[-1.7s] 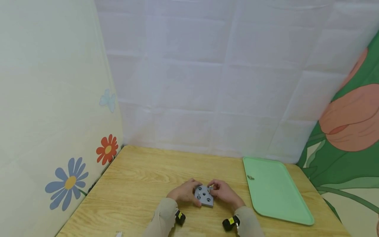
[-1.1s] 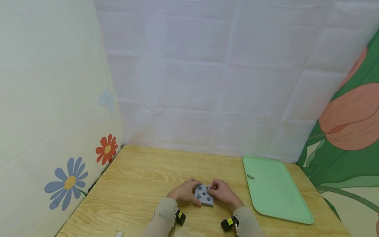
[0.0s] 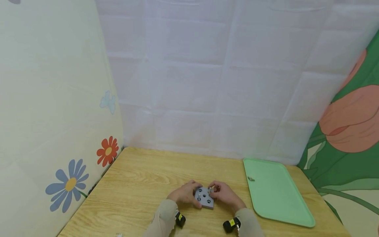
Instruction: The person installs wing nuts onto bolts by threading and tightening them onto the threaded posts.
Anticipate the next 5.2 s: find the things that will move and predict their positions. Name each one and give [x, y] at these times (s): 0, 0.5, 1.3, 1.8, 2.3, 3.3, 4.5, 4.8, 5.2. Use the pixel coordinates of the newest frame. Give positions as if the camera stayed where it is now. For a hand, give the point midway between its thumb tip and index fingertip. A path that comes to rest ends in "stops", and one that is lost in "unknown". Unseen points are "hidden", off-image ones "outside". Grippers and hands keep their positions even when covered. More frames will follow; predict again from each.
metal wing nut: [210, 190] [210, 190] [210, 190] [210, 190] [209, 190] [208, 190] [206, 190] [204, 190] [202, 189]
right hand: [210, 193] [210, 194] [213, 191] [229, 185] [242, 182] [258, 182] [253, 182] stops

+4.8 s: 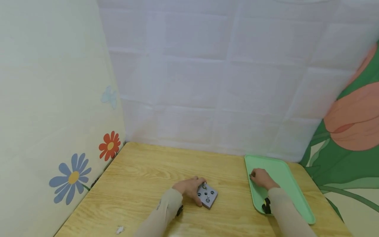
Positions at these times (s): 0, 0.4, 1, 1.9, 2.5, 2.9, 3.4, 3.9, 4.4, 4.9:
metal wing nut: [251, 176] [252, 175] [241, 176] [218, 180] [210, 187] stops
right hand: [254, 179] [255, 180] [243, 178] [219, 184] [212, 190] stops

